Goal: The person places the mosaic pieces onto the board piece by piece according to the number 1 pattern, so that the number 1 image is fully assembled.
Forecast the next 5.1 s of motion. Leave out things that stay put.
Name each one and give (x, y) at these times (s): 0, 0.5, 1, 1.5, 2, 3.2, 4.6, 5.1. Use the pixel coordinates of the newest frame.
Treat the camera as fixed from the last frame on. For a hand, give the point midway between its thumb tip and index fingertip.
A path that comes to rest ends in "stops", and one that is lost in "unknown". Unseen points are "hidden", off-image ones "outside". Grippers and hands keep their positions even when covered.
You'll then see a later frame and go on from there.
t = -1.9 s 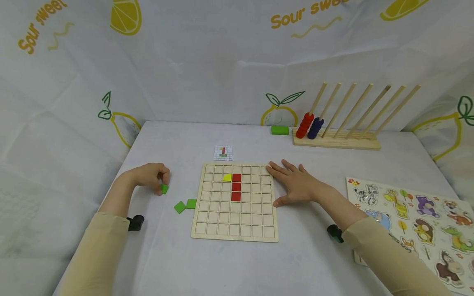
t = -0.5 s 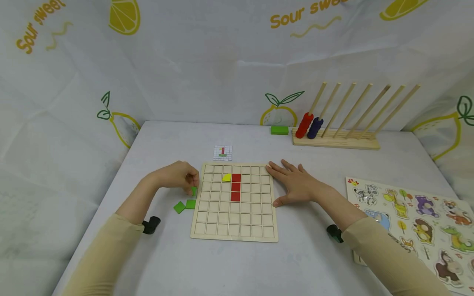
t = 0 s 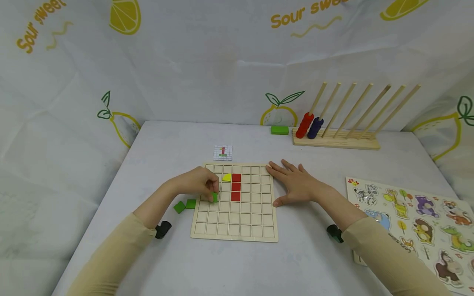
green square mosaic tile: (214, 197) (224, 202) (226, 205) stops
left hand: (218, 199) (229, 203) (231, 205) (231, 206) (231, 207) (230, 203) (195, 205) (195, 204)

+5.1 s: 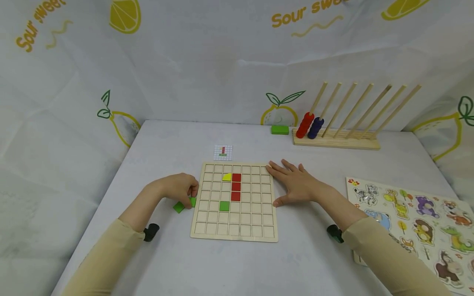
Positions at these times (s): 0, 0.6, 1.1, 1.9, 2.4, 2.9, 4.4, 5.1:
green square mosaic tile: (193, 201) (193, 197) (191, 194) (209, 190) (225, 196) (237, 204) stops
left hand: (195, 204) (194, 198) (194, 195) (213, 191) (229, 197) (240, 205) (240, 207) (229, 195)

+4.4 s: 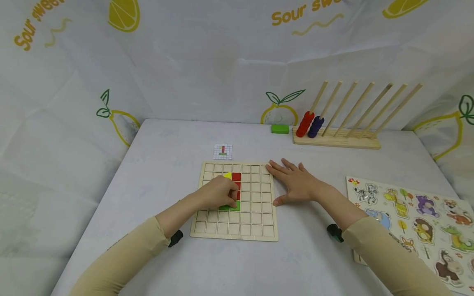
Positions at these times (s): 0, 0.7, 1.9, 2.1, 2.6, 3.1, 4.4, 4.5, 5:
green square mosaic tile: (179, 206) (179, 206) (179, 206) (180, 206) (180, 205) (181, 205) (210, 195) (215, 196) (238, 200)
left hand: (240, 207) (229, 194) (184, 205) (184, 206) (184, 207) (185, 206) (216, 197) (222, 199) (246, 201)

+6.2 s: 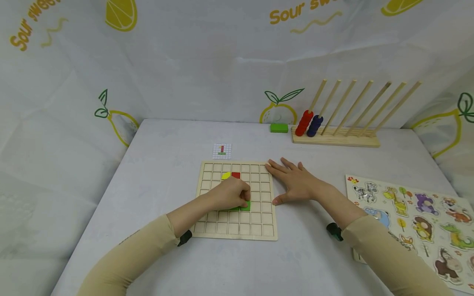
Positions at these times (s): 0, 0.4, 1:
left hand: (253, 207) (255, 201) (236, 167)

